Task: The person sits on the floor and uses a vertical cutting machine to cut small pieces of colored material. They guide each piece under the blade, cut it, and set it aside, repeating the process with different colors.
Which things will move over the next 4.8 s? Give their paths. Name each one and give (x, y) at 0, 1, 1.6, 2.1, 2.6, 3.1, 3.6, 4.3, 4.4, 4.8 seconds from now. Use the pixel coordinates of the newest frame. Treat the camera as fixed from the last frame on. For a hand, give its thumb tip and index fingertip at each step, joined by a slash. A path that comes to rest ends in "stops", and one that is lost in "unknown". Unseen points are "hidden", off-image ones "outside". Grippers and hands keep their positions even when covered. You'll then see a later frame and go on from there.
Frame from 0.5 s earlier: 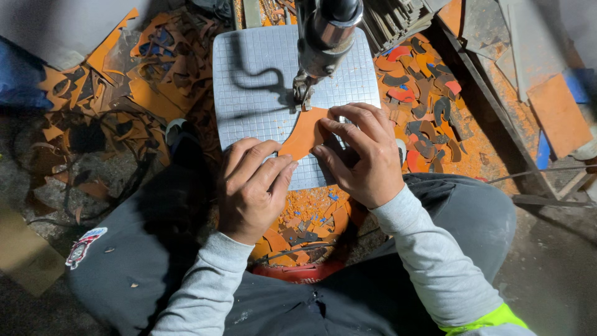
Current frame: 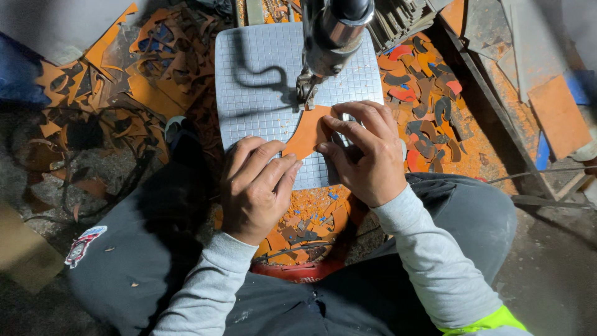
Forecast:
curved orange leather piece: (307, 132) (307, 130) (307, 128) (310, 126) (312, 121) (313, 117) (315, 114) (317, 111) (317, 110) (318, 102)
left hand: (296, 166)/(291, 156) (292, 167)/(291, 155) (294, 165)/(294, 154) (300, 162)/(299, 153) (307, 157)/(303, 149) (309, 153)/(305, 145) (313, 149)/(308, 141) (310, 145)/(309, 135) (304, 148)/(305, 136) (291, 106)/(290, 57)
right hand: (323, 147)/(328, 119) (322, 142)/(326, 113) (324, 138)/(324, 107) (314, 149)/(329, 112) (319, 143)/(327, 106) (320, 138)/(327, 99) (322, 132)/(326, 97) (320, 152)/(323, 119) (318, 146)/(323, 117) (316, 144)/(321, 116)

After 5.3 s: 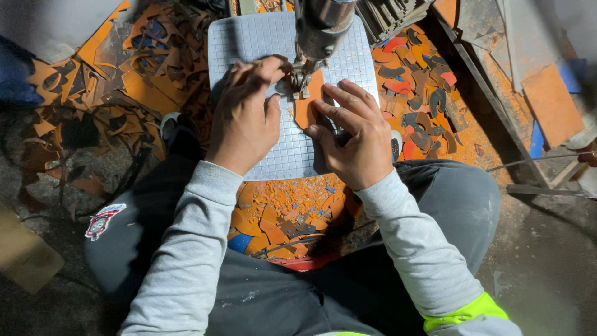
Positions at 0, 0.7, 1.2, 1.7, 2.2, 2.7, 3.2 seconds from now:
curved orange leather piece: (312, 91) (310, 88) (309, 86) (306, 84) (297, 79) (291, 73) (287, 70)
left hand: (275, 94)/(278, 59) (269, 93)/(281, 69) (264, 90)/(278, 78) (264, 89)/(278, 75) (265, 89)/(276, 76) (263, 92)/(274, 76) (263, 96)/(273, 79)
right hand: (313, 130)/(316, 103) (315, 124)/(318, 95) (317, 119)/(318, 94) (320, 115)/(319, 93) (321, 111)/(321, 86) (325, 106)/(322, 88) (323, 100)/(325, 86)

